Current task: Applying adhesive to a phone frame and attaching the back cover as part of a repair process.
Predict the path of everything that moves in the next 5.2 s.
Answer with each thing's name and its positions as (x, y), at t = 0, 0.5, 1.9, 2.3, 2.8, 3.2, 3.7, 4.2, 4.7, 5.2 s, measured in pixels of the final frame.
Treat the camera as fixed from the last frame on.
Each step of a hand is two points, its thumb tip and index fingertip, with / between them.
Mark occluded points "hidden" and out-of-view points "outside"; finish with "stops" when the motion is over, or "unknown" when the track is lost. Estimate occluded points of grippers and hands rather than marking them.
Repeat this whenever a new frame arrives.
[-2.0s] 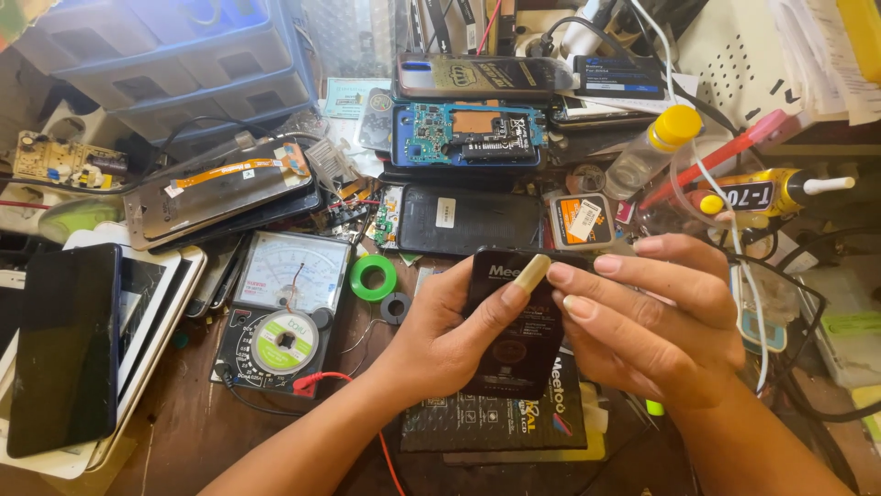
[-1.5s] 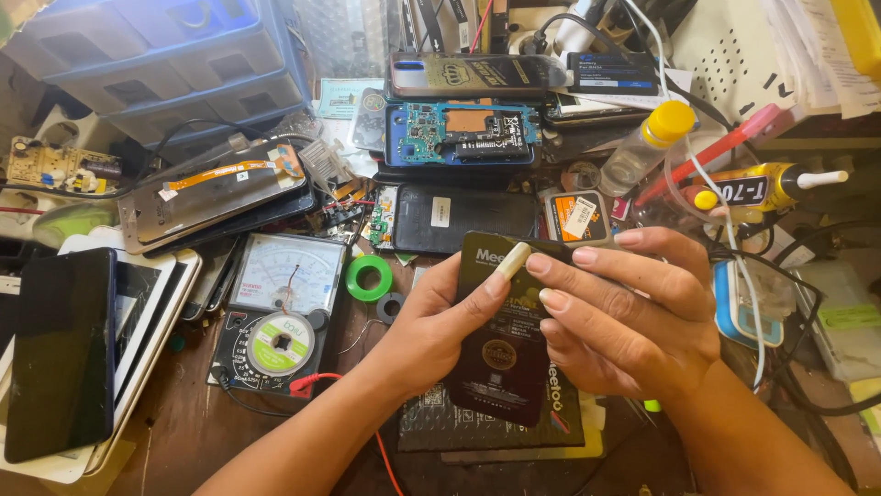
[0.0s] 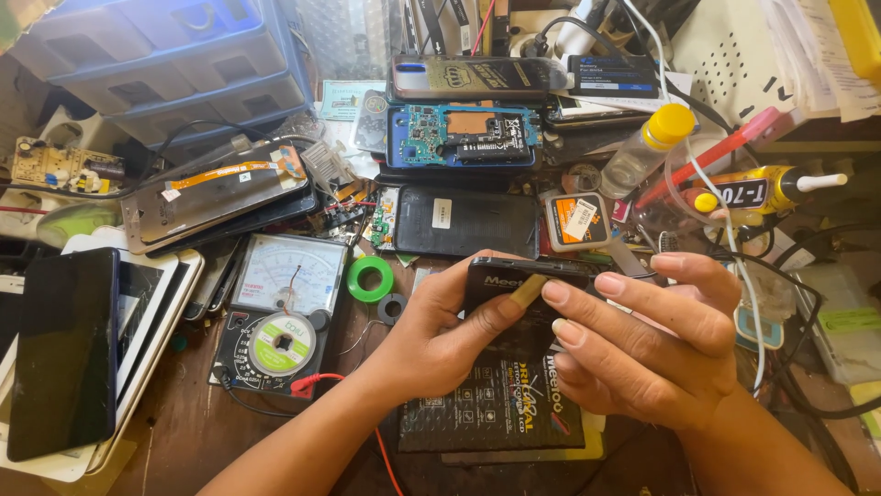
phone body with black Meetoo screen and yellow battery: (530, 287) (530, 307) (493, 289) (483, 267) (510, 278) (503, 257) (495, 244) (506, 242) stops
left hand: (520, 298)/(538, 281) (529, 304)/(549, 284) (480, 256)/(496, 231) (460, 228)/(478, 203) (491, 284)/(510, 223) (491, 289)/(492, 190) (479, 247)/(464, 194) (439, 231)/(474, 197) (438, 237)/(479, 202) (370, 218)/(482, 198)
right hand: (570, 362)/(574, 334) (606, 290)/(651, 228) (592, 267)/(601, 196) (510, 292)/(518, 220) (551, 284)/(526, 190) (558, 251)/(560, 188) (511, 271)/(532, 255) (533, 262)/(554, 267) (544, 262)/(561, 263) (542, 260)/(574, 270)

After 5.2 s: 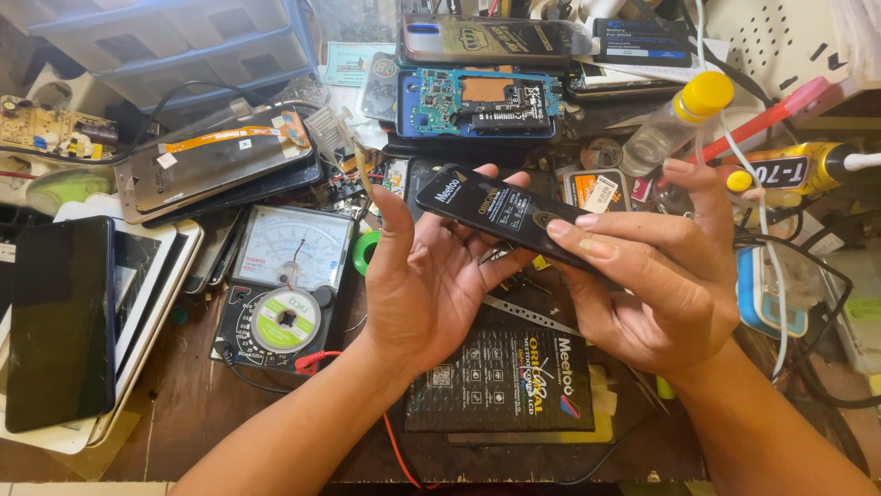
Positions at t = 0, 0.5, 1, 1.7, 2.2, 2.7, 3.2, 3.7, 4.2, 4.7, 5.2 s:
phone body with black Meetoo screen and yellow battery: (523, 220) (522, 219) (528, 211) (522, 208) (531, 212) (541, 194) (516, 328) (494, 376) (498, 369) stops
left hand: (374, 192)/(494, 173) (394, 199)/(484, 171) (402, 198)/(450, 158) (409, 201)/(444, 198) (412, 206)/(445, 192) (436, 229)/(460, 142) (85, 238)/(184, 123) (489, 465)/(483, 408) (489, 430)/(488, 380) (486, 419)/(488, 375) (483, 417)/(485, 373)
right hand: (559, 241)/(597, 253) (558, 249)/(586, 252) (574, 229)/(559, 218) (576, 228)/(557, 225) (581, 228)/(565, 226) (579, 200)/(593, 194) (545, 333)/(539, 314) (521, 358)/(518, 327) (515, 357)/(511, 321) (524, 352)/(524, 319) (572, 303)/(571, 280)

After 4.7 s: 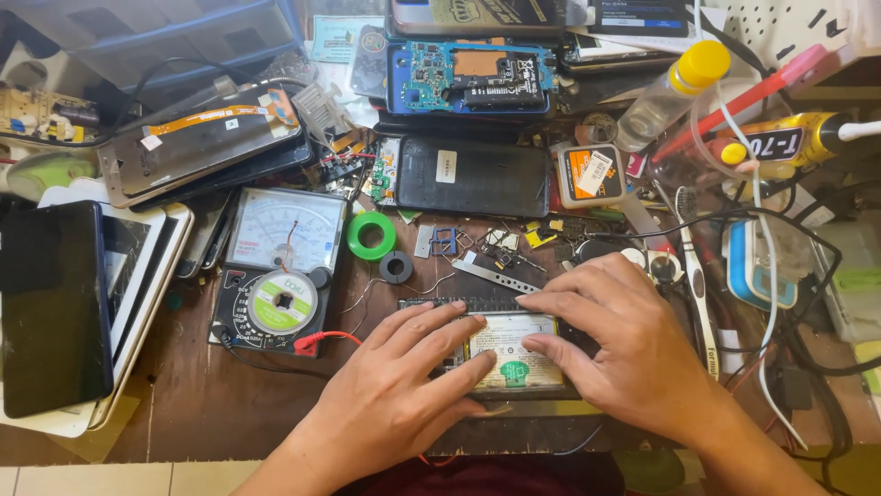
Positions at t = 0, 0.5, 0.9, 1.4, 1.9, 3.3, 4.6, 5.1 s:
phone body with black Meetoo screen and yellow battery: (493, 351) (494, 351) (480, 349) (472, 347) (475, 350) (515, 402) stops
black phone back cover with white sticker: (472, 176) (472, 176) (472, 176) (472, 176) (472, 176) (483, 304) (485, 326) (491, 341)
left hand: (488, 403)/(490, 360) (485, 401)/(487, 358) (481, 403)/(478, 356) (477, 408)/(470, 353) (478, 411)/(473, 353) (473, 373)/(464, 265) (496, 421)/(456, 281) (486, 423)/(464, 294)
right hand: (525, 337)/(525, 305) (573, 288)/(572, 265) (558, 218)/(552, 201) (512, 212)/(522, 214) (525, 205)/(528, 211) (593, 292)/(599, 289) (549, 313)/(560, 287) (570, 323)/(567, 327)

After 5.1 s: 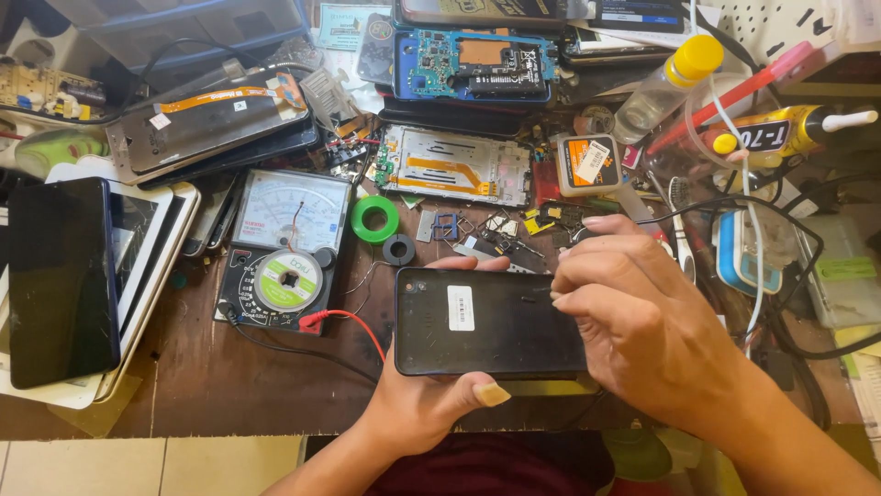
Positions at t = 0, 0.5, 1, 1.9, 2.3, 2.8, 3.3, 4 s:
black phone back cover with white sticker: (491, 322) (491, 352) (488, 351) (493, 334) (512, 334) (510, 332) (507, 333) (488, 315)
left hand: (492, 385)/(470, 268) (451, 408)/(499, 287) (452, 404)/(490, 287) (460, 389)/(485, 272) (522, 387)/(520, 328) (504, 388)/(498, 280) (503, 394)/(490, 257) (464, 373)/(448, 239)
right hand: (572, 297)/(569, 300) (597, 288)/(577, 303) (567, 295)/(580, 285) (545, 283)/(586, 287) (499, 293)/(526, 256) (498, 288)/(520, 255) (499, 287)/(512, 233) (556, 306)/(577, 263)

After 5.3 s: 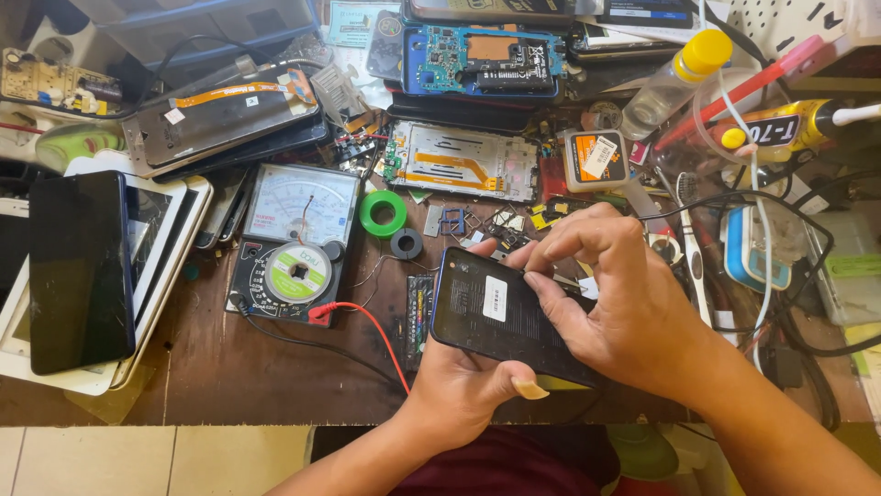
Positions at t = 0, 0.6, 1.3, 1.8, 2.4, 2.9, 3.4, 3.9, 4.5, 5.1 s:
black phone back cover with white sticker: (516, 320) (522, 323) (517, 314) (514, 313) (530, 316) (519, 216) (451, 192) (452, 206) (451, 205) (478, 217)
flat perforated metal pry tool: (478, 248) (478, 248) (478, 248) (478, 248) (478, 248) (478, 248) (478, 248) hidden hidden (611, 137)
left hand: (520, 373)/(497, 245) (530, 382)/(497, 256) (473, 329)/(500, 248) (472, 310)/(497, 254) (483, 317)/(518, 228) (470, 207)/(508, 172) (389, 152)/(451, 135) (384, 161)/(452, 153) (403, 189)/(436, 152) (425, 202)/(463, 180)
right hand: (539, 281)/(559, 255) (533, 282)/(552, 245) (547, 251)/(571, 217) (555, 256)/(570, 229) (602, 204)/(628, 177) (605, 190)/(614, 164) (565, 241)/(575, 226) (528, 269)/(550, 265) (603, 216)/(611, 212) (583, 194)/(597, 174)

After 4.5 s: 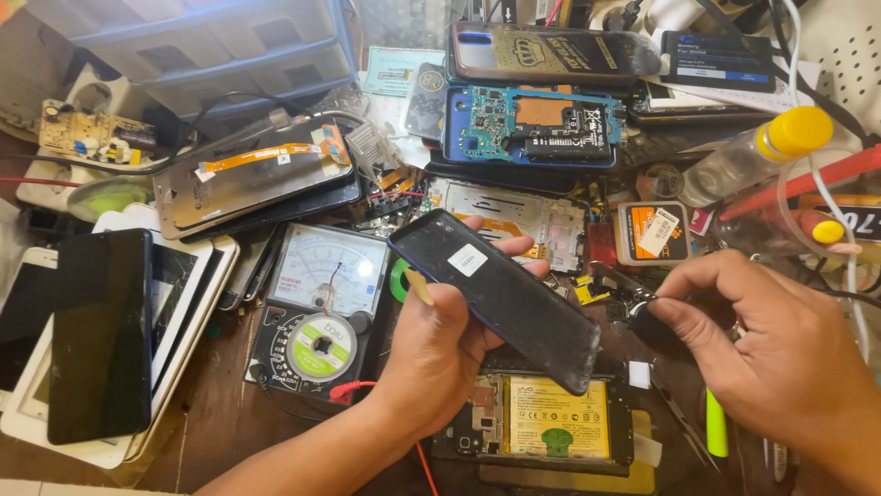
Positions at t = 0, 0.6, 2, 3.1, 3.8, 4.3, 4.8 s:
black phone back cover with white sticker: (496, 298) (525, 313) (544, 332) (562, 357) (550, 337) stops
flat perforated metal pry tool: hidden (700, 271) (685, 308) (686, 288) (683, 297) (674, 303) (687, 296)
left hand: (446, 293)/(479, 225) (470, 307)/(507, 258) (489, 316)/(528, 273) (523, 337)/(545, 284) (508, 323)/(527, 268) (507, 325)/(529, 270) (485, 300)/(536, 273)
right hand: (663, 306)/(673, 301) (645, 290)/(664, 270) (624, 303)/(637, 286) (629, 285)/(629, 277) (632, 289)/(632, 281) (619, 296)/(616, 288) (631, 294)/(633, 287)

